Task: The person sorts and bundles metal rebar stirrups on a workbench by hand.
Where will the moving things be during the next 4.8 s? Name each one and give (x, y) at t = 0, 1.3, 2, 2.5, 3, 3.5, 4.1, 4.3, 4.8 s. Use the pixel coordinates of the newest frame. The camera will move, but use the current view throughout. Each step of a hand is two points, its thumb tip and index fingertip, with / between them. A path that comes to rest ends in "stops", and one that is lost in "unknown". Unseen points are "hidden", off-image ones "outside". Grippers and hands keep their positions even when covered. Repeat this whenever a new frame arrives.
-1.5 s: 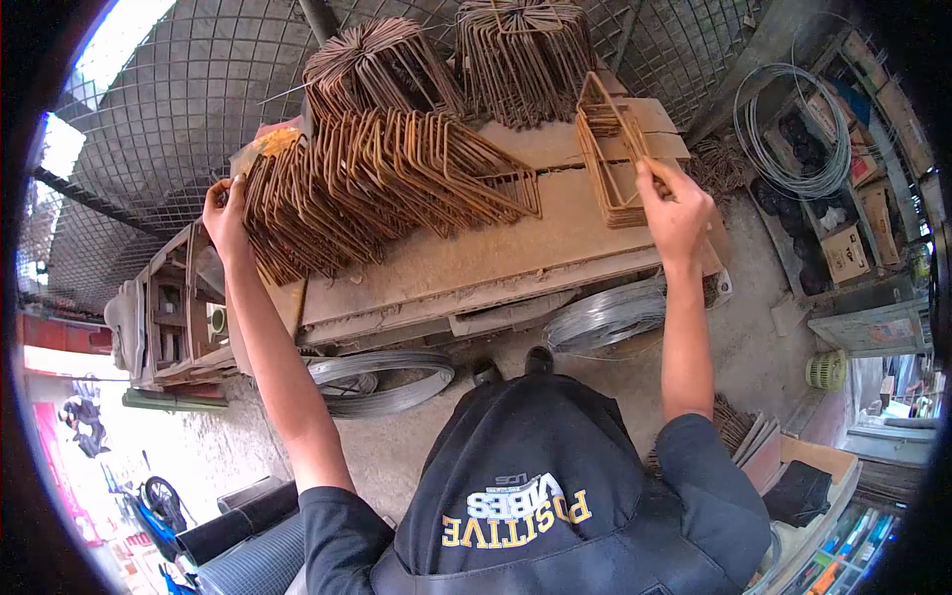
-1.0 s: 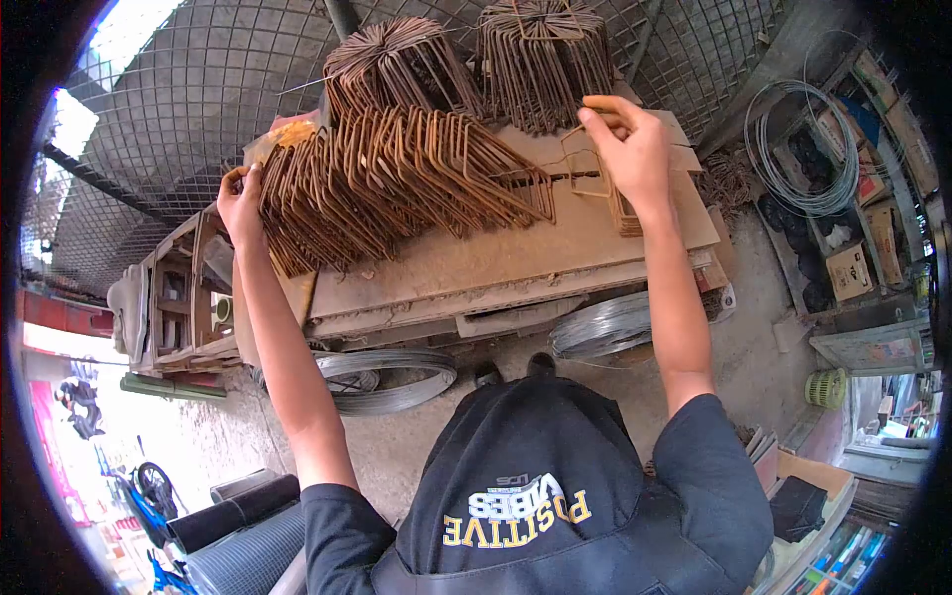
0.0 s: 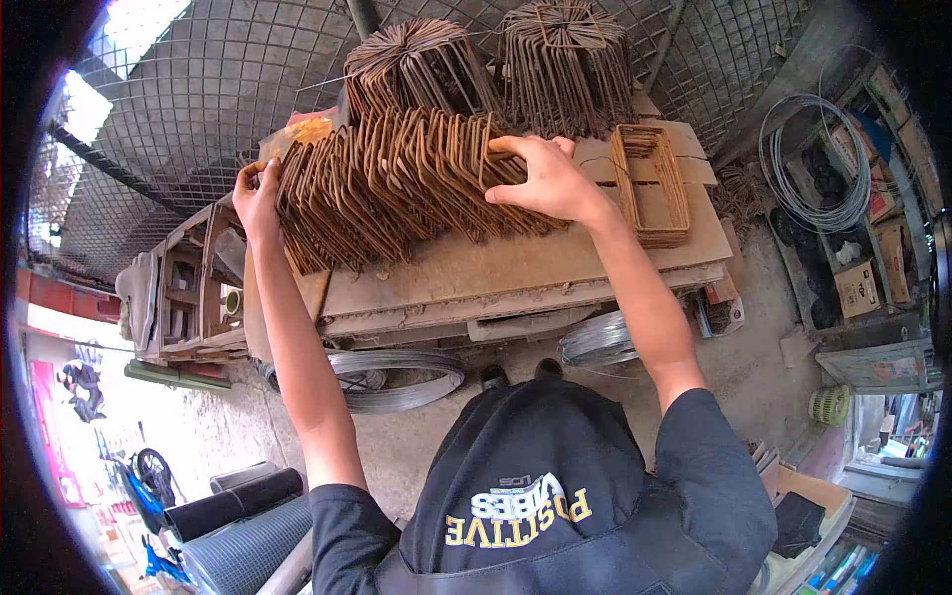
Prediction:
rusty rectangular rebar stirrup: (652, 180) (652, 180) (640, 186) (582, 186) (546, 195) (534, 190) (562, 169) (575, 154) (539, 193)
right hand: (490, 197)/(494, 149) (683, 210)/(692, 212) (659, 181)/(664, 168) (558, 122)/(571, 104) (502, 159)/(520, 168) (484, 165)/(506, 171) (549, 140)/(555, 128) (570, 126)/(575, 119) (506, 179)/(511, 167)

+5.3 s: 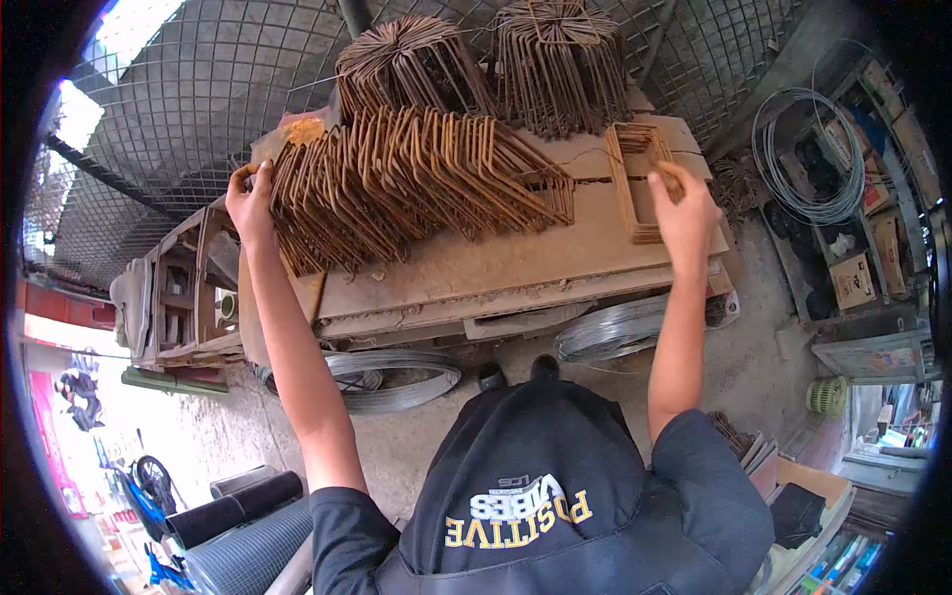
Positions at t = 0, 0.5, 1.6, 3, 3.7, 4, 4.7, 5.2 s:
rusty rectangular rebar stirrup: (646, 178) (650, 176) (632, 175) (537, 173) (538, 179) (538, 179) (534, 184) (530, 188)
right hand: (657, 171)/(666, 170) (689, 206)/(695, 205) (655, 139)/(654, 131) (542, 146)/(528, 122) (602, 165)/(597, 157) (609, 185)/(603, 162) (517, 181)/(525, 172) (493, 173)/(502, 165)

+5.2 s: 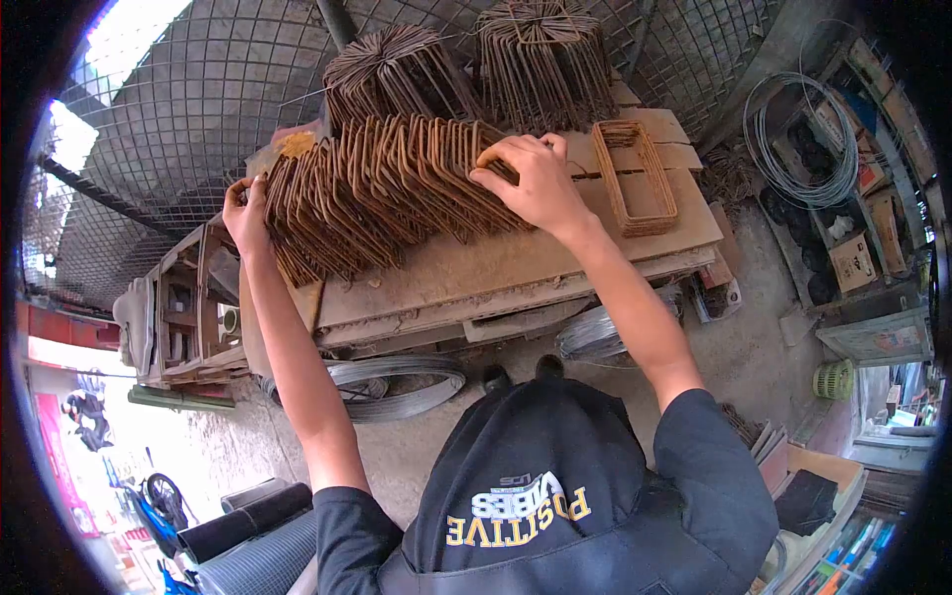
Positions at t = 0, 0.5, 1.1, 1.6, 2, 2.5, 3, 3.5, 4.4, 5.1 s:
rusty rectangular rebar stirrup: (637, 174) (637, 174) (637, 174) (637, 174) (637, 174) (633, 176) (637, 160) (619, 175) (533, 180) (530, 183)
right hand: (479, 175)/(488, 166) (482, 203)/(483, 163) (564, 161)/(551, 157) (603, 184)/(596, 173) (629, 180)/(618, 160) (673, 203)/(679, 206) (675, 180)/(679, 174) (615, 135)/(617, 125) (516, 178)/(498, 173) (498, 183)/(498, 177)

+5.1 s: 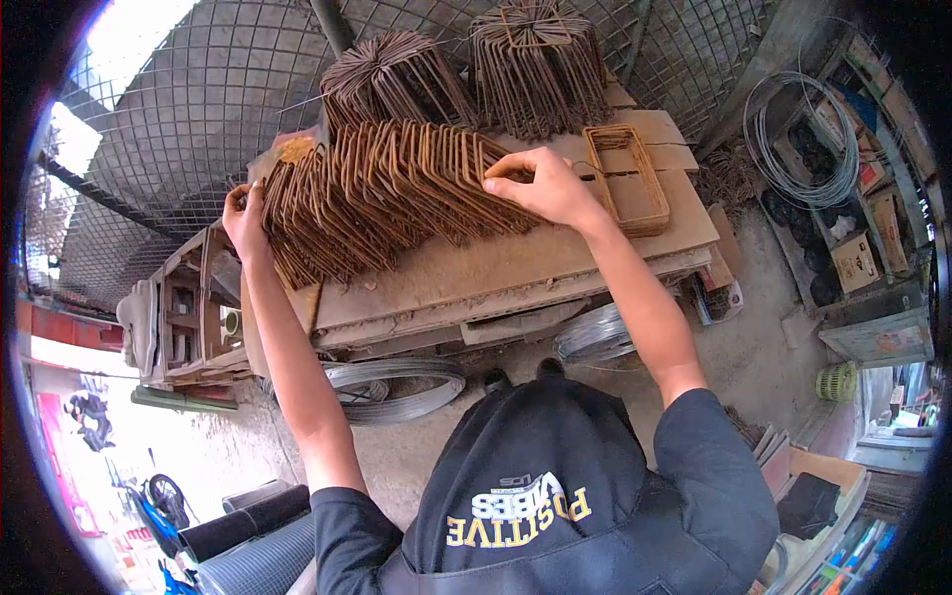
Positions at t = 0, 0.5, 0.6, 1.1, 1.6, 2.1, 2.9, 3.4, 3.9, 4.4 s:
rusty rectangular rebar stirrup: (628, 177) (628, 177) (628, 177) (628, 177) (623, 171) (595, 172) (586, 176) (542, 185) (521, 188) hidden
right hand: (487, 186)/(489, 181) (483, 162)/(473, 154) (484, 162)/(473, 155) (628, 159)/(632, 150) (659, 187)/(664, 182) (607, 149)/(611, 131) (555, 121)/(556, 102) (528, 182)/(524, 162) (482, 216)/(488, 168) (438, 159)/(492, 181)

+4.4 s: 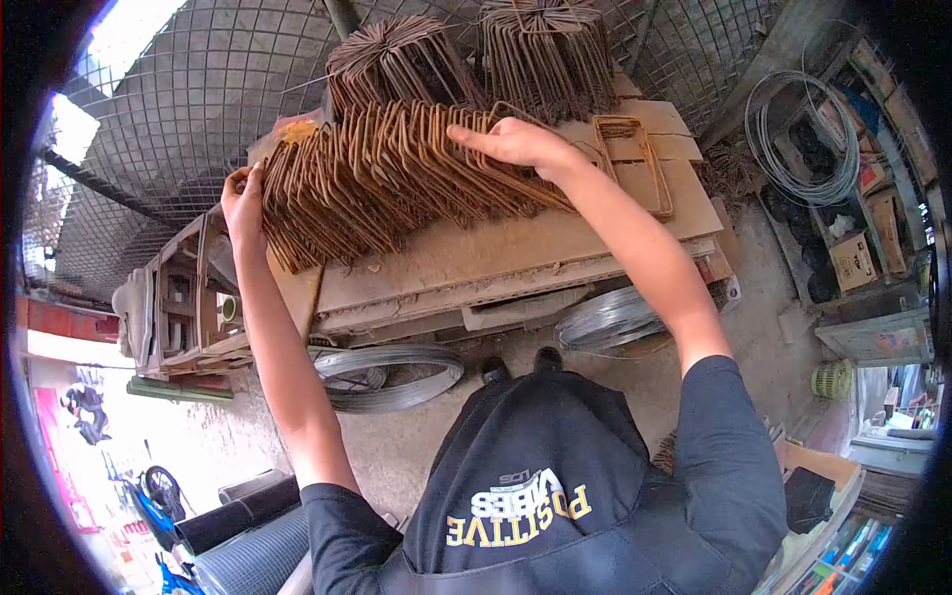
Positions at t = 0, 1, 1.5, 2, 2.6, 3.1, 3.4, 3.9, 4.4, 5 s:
rusty rectangular rebar stirrup: (634, 167) (634, 167) (629, 167) (628, 167) (605, 165) (546, 158) (544, 163) (534, 168) (536, 164) (539, 156)
right hand: (449, 139)/(502, 163) (462, 127)/(493, 142) (642, 172)/(654, 173) (659, 195)/(667, 189) (621, 140)/(625, 125) (528, 102)/(523, 87) (529, 129)/(526, 119) (537, 191)/(540, 165) (551, 144)/(546, 134) (540, 127)/(527, 117)

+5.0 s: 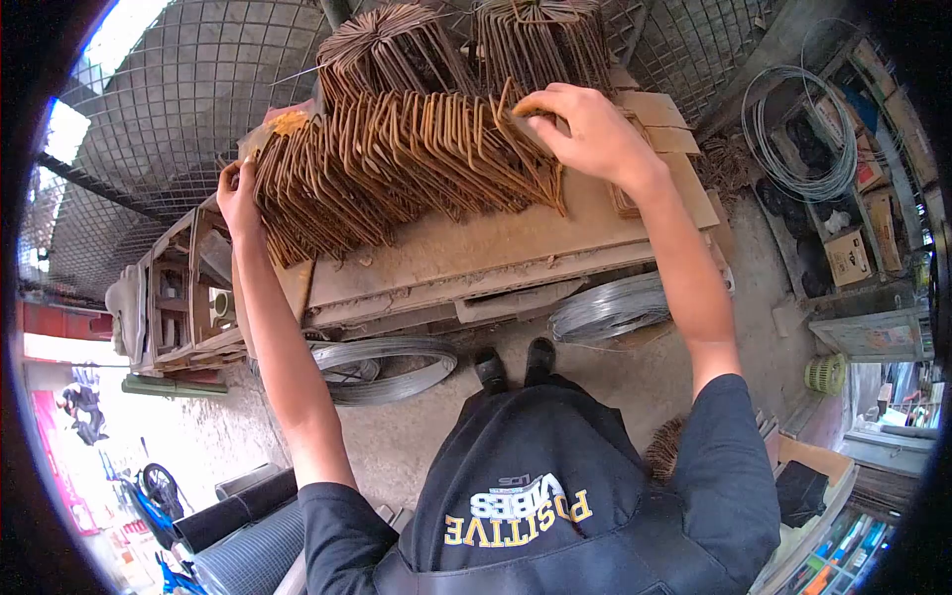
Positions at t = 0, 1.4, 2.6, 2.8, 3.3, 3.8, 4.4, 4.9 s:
rusty rectangular rebar stirrup: (534, 149) (549, 176) hidden hidden hidden hidden hidden hidden
rusty rectangular rebar stirrup: (632, 164) (632, 164) (625, 164) (626, 163) (628, 162) (591, 144) (554, 152) (541, 172)
left hand: (247, 156)/(246, 159) (258, 142)/(227, 159) (254, 150)/(242, 161) (257, 149)/(241, 161) (261, 151)/(238, 164) (267, 147)/(239, 164) (264, 147)/(240, 163) (258, 153)/(237, 166)
right hand: (535, 119)/(523, 108) (556, 157)/(548, 147) (671, 193)/(678, 199) (671, 191)/(675, 197) (669, 189)/(673, 192) (618, 132)/(621, 124) (534, 100)/(534, 93) (547, 174)/(540, 150)

